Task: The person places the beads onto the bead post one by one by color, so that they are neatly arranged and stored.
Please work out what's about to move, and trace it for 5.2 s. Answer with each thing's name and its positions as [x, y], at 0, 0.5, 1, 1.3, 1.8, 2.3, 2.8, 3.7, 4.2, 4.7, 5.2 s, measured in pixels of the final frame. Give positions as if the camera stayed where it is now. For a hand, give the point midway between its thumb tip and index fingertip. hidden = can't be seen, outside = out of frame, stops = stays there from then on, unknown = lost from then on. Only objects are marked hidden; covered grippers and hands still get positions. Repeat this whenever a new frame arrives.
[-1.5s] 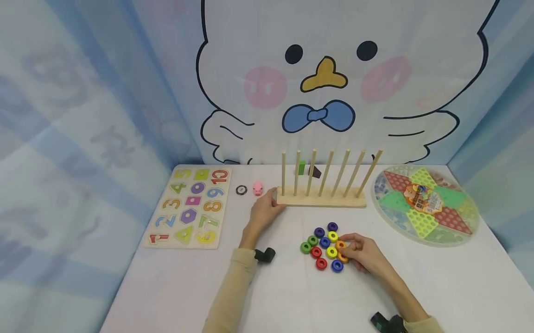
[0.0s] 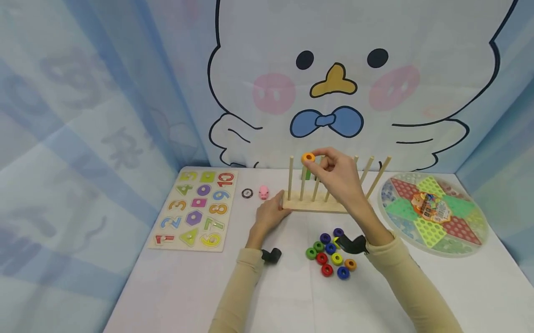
orange wooden bead: [308, 158] [291, 155] [289, 197] stops
orange wooden bead: [350, 265] [350, 265] [350, 265] [350, 265] [350, 265] [350, 260] [325, 210] [291, 152] [284, 193] stops
right hand: [308, 161] [292, 156] [301, 166] [321, 200] [342, 243] [348, 259] [324, 212] [293, 153] [296, 161] [322, 206] [335, 238]

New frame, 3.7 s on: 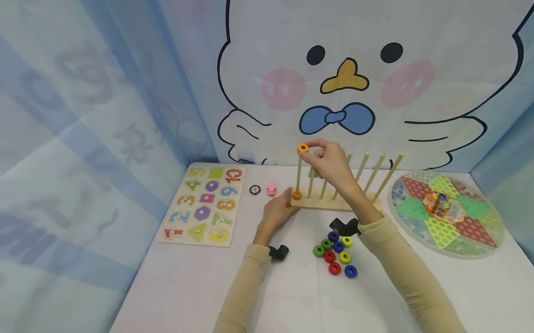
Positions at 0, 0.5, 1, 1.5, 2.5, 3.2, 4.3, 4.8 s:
orange wooden bead: [303, 148] [295, 190] stops
yellow wooden bead: [346, 241] [346, 241] [346, 241] [347, 239] [333, 209] [320, 148] [309, 196] [309, 196]
right hand: [303, 150] [305, 158] [330, 204] [343, 237] [333, 208] [320, 150] [335, 209] [343, 242]

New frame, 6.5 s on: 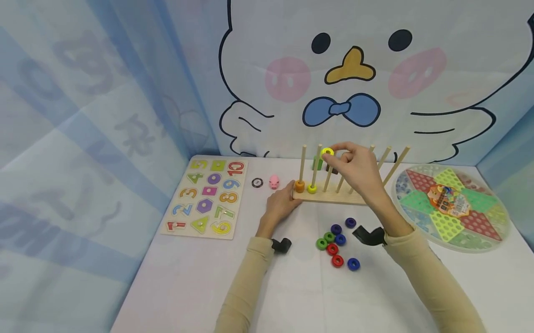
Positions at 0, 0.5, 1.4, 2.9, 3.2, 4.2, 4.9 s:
yellow wooden bead: [327, 153] [320, 144] [313, 185] stops
purple wooden bead: [350, 223] [350, 223] [350, 223] [342, 145] [339, 139] [325, 189] [325, 189]
right hand: [327, 154] [320, 145] [345, 196] [341, 149] [339, 141] [334, 210] [335, 226]

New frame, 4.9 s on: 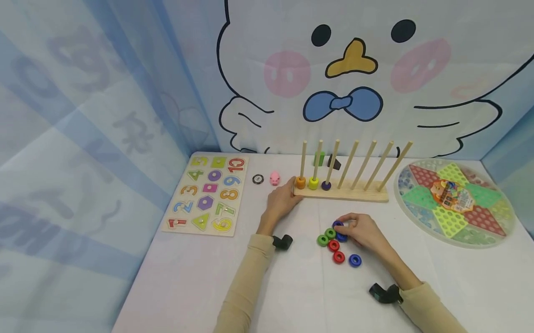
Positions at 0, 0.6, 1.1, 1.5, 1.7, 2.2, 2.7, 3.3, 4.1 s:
purple wooden bead: [338, 225] [340, 168] [340, 134] [324, 179] stops
blue wooden bead: [341, 237] [341, 237] [341, 237] [341, 237] [341, 237] [341, 237] [341, 233] [347, 193] [357, 139]
right hand: [337, 223] [339, 171] [340, 135] [340, 142] [339, 160] [339, 218] [339, 232] [345, 192] [354, 139]

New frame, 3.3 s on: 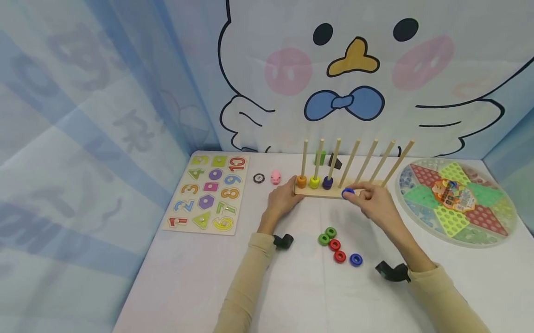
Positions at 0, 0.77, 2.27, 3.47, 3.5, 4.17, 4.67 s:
blue wooden bead: [348, 192] [359, 139] [340, 185] stops
blue wooden bead: [355, 260] [355, 260] [355, 258] [362, 136] [362, 136] [341, 181] [341, 181]
right hand: [346, 191] [356, 138] [351, 255] [358, 135] [358, 136] [358, 168] [337, 233]

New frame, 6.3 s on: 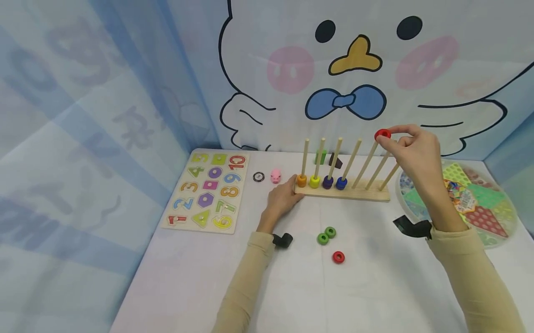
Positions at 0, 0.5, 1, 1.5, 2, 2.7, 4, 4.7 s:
red wooden bead: [383, 135] [378, 139] [354, 185] stops
red wooden bead: [338, 257] [338, 257] [338, 257] [338, 257] [339, 258] [360, 187] [356, 181] [356, 181]
right hand: [383, 137] [378, 139] [383, 167] [342, 236] [335, 256] [355, 188] [369, 159] [328, 231]

